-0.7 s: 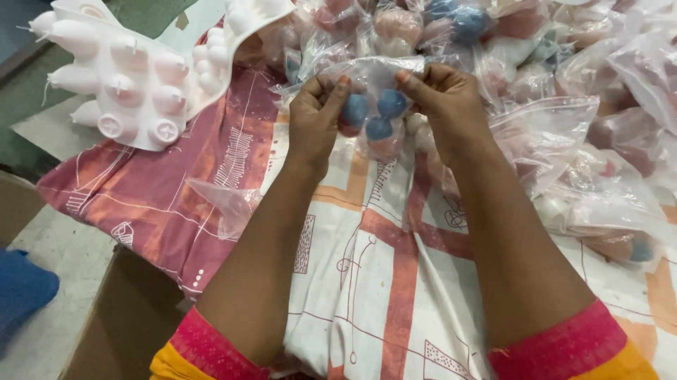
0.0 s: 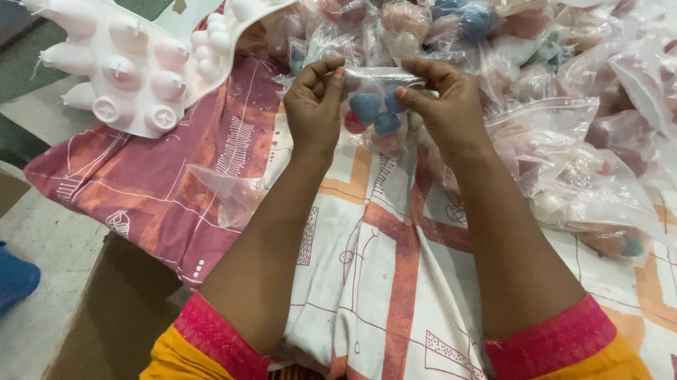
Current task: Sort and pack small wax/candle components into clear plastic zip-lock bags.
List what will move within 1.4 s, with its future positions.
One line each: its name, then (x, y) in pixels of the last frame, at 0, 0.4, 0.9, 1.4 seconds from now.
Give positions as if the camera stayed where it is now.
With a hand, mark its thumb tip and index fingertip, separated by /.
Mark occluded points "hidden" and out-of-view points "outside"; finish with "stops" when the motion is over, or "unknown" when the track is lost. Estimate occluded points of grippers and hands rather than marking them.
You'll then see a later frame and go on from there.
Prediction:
clear zip-lock bag of blue and red wax pieces: (373, 106) (380, 112) (378, 110) (362, 95)
left hand: (340, 70)/(343, 61) (363, 87)/(360, 80) (351, 77)/(353, 83) (363, 80)/(326, 47)
right hand: (402, 86)/(404, 64) (406, 94)/(403, 85) (410, 77)/(408, 86) (380, 68)/(388, 58)

